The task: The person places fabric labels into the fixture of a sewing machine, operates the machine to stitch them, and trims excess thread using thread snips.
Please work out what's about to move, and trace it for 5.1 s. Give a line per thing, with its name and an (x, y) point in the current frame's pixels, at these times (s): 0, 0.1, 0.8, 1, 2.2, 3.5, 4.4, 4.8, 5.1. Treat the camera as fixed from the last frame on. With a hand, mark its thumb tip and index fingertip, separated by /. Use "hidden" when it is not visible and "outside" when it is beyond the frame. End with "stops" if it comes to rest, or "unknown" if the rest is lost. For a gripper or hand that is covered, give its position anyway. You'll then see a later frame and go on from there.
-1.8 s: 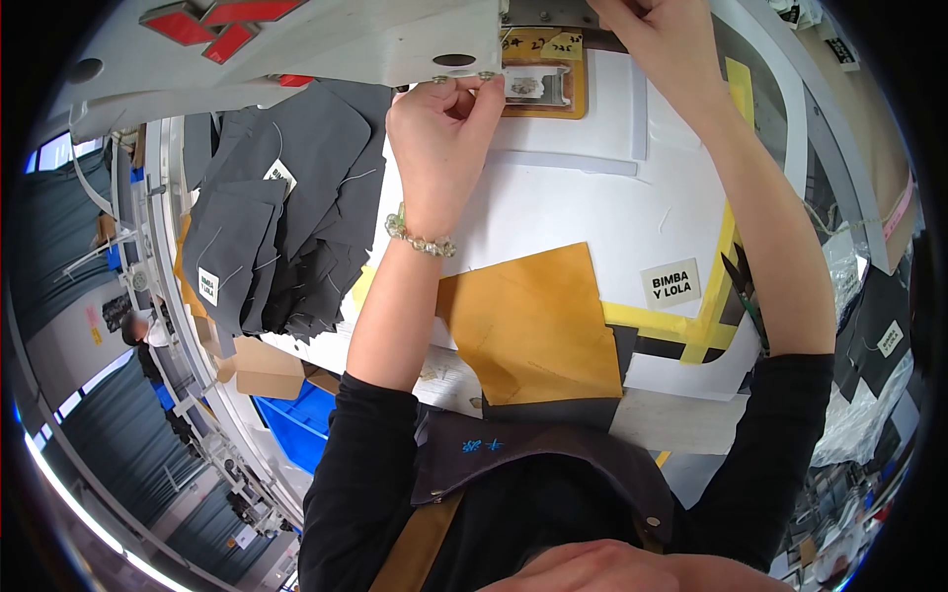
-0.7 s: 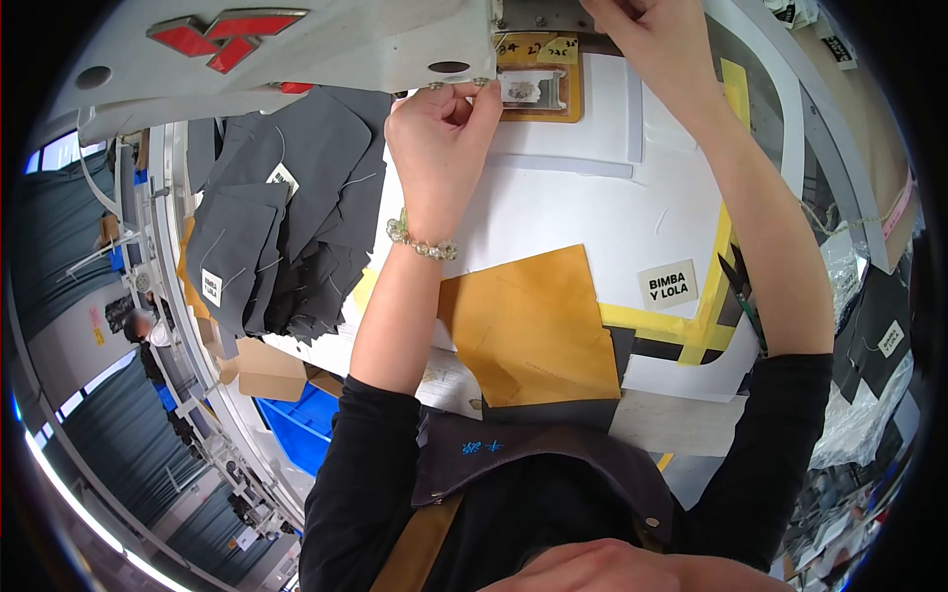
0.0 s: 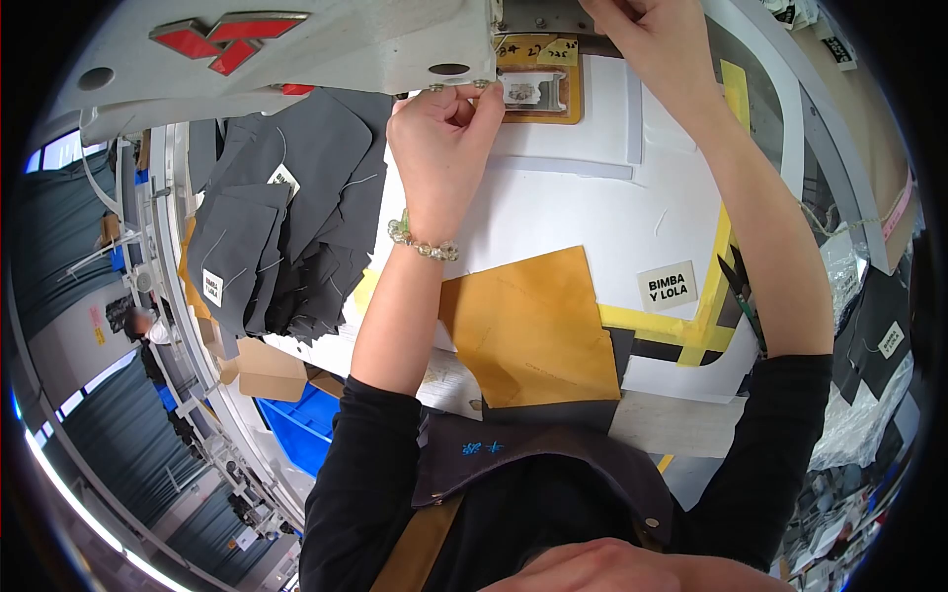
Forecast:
black and green thread snips: (742, 290) (742, 290) (742, 290) (742, 290) (742, 290) (742, 290) (753, 298) (758, 359) (664, 388)
left hand: (493, 92)/(481, 94) (494, 93)/(484, 102) (492, 91)/(481, 95) (495, 92)/(484, 102) (518, 111)/(511, 111) (501, 100)/(490, 100) (582, 218)/(575, 224) (577, 247)/(569, 254) (588, 257)/(573, 259)
right hand: outside outside outside outside (535, 92)/(552, 95) (544, 57)/(556, 53) (748, 316)/(766, 303) (747, 372)/(764, 361) (685, 398)/(669, 374)

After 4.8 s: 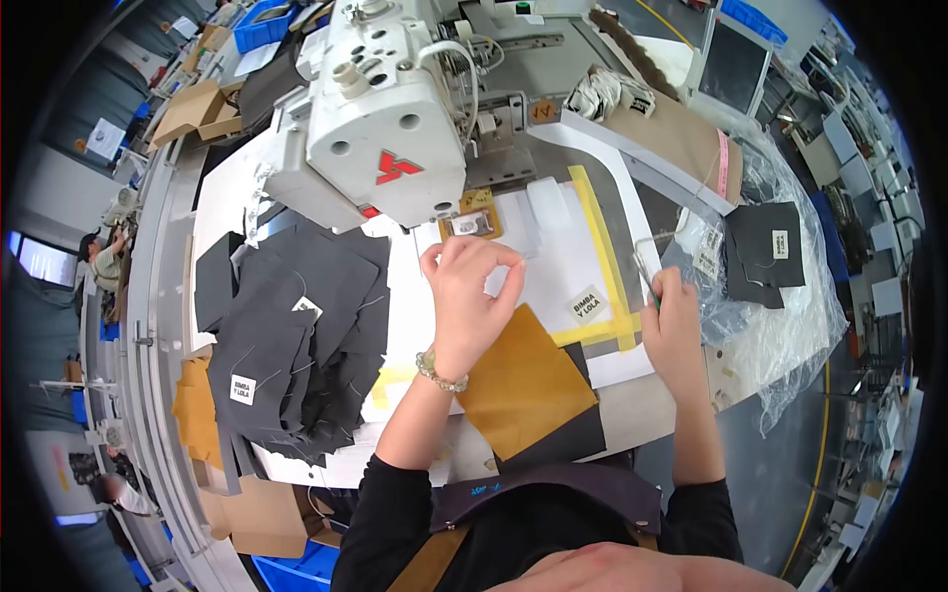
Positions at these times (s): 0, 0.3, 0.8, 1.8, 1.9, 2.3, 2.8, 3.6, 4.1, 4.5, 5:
black and green thread snips: (653, 296) (598, 323) (557, 320) (561, 313) (559, 313) (585, 288) (592, 246) stops
left hand: (517, 266)/(515, 269) (523, 266)/(517, 269) (537, 274)/(534, 277) (547, 284)/(543, 285) (547, 283)/(542, 285) (459, 241)/(457, 245) (449, 233)/(448, 240) (454, 225)/(445, 229) stops
right hand: (652, 308)/(654, 291) (606, 311)/(594, 312) (562, 299)/(552, 305) (570, 288)/(562, 302) (568, 289)/(561, 302) (571, 285)/(581, 277) (586, 228)/(591, 211) (517, 175)/(517, 171) stops

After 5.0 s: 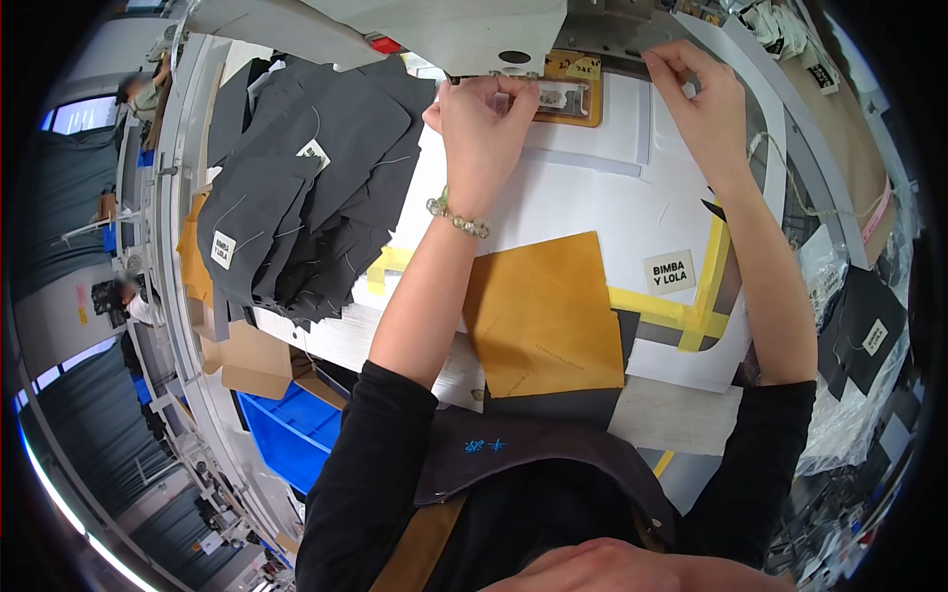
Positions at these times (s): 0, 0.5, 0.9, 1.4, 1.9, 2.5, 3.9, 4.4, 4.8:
right hand: (652, 62)/(653, 58) (649, 63)/(652, 62) (652, 62)/(655, 61) (653, 63)/(655, 62) (653, 63)/(654, 62) (652, 63)/(654, 62) (651, 63)/(655, 62) (619, 66)/(616, 60) (561, 75)/(555, 64)

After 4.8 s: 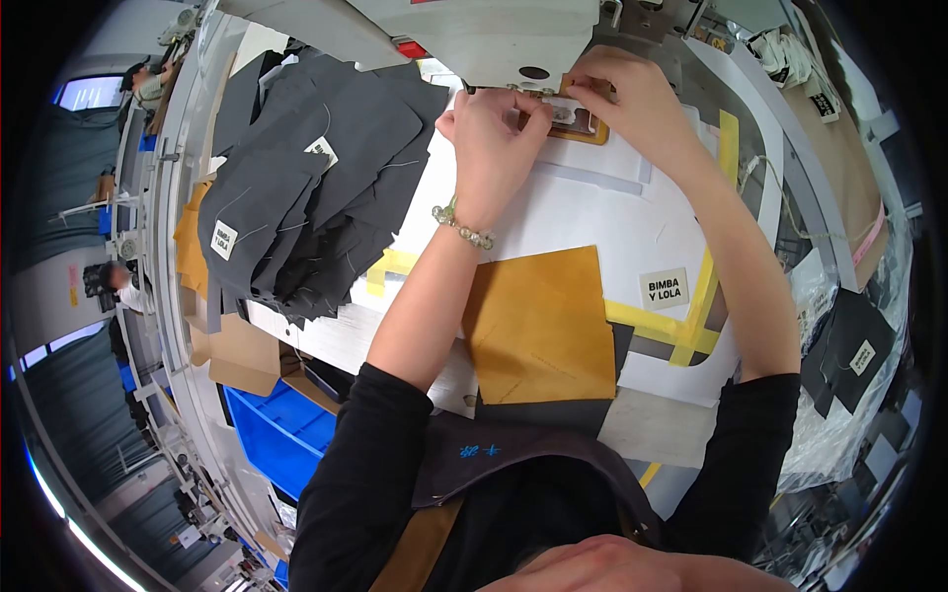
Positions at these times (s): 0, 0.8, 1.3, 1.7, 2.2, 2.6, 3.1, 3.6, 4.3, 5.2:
left hand: (547, 112)/(535, 112) (548, 124)/(540, 119) (552, 121)/(545, 122) (542, 106)/(536, 112) (547, 162)/(541, 160) (533, 137)/(524, 135) (545, 108)/(532, 112) (550, 108)/(532, 109) (548, 105)/(539, 110) (548, 122)/(536, 117)
right hand: (573, 93)/(568, 82) (566, 119)/(569, 112) (569, 108)/(572, 107) (577, 91)/(581, 84) (578, 87)/(581, 81) (584, 83)/(584, 76) (586, 84)/(587, 74) (586, 84)/(588, 77) (563, 94)/(556, 89) (577, 90)/(572, 87)

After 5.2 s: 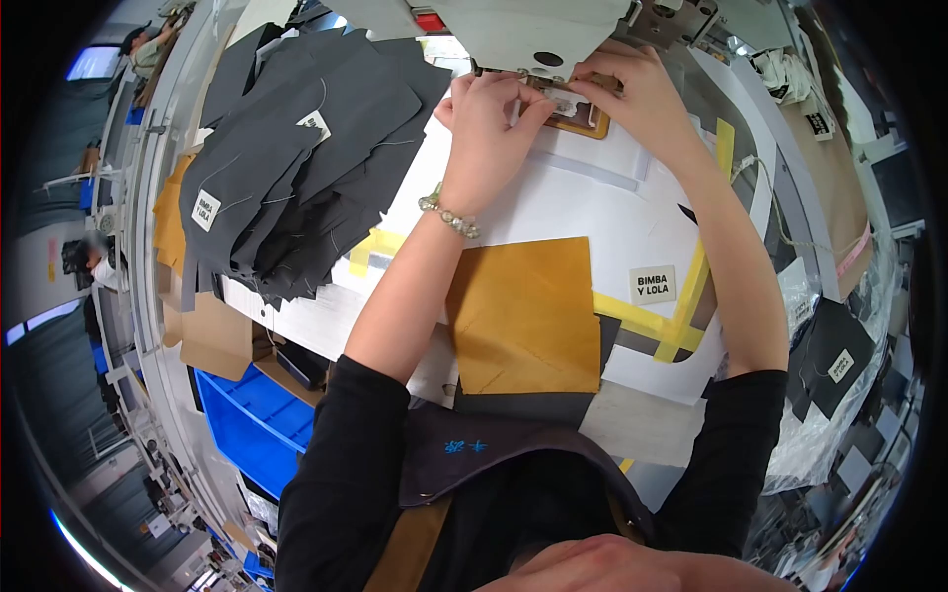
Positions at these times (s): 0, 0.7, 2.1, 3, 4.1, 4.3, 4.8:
black and green thread snips: (689, 215) hidden (746, 294) (693, 246) (729, 291) (709, 275) (698, 273)
left hand: (551, 112)/(538, 106) (584, 219)/(570, 216) (684, 205)/(670, 204) (689, 215)/(682, 213) (536, 103)/(528, 103) (543, 98)/(537, 97) (543, 98)/(540, 100)
right hand: (583, 83)/(578, 81) (610, 225)/(609, 205) (739, 302)/(741, 268) (721, 252)/(691, 214) (724, 287)/(732, 260) (697, 274)/(714, 251) (684, 270)/(702, 249)

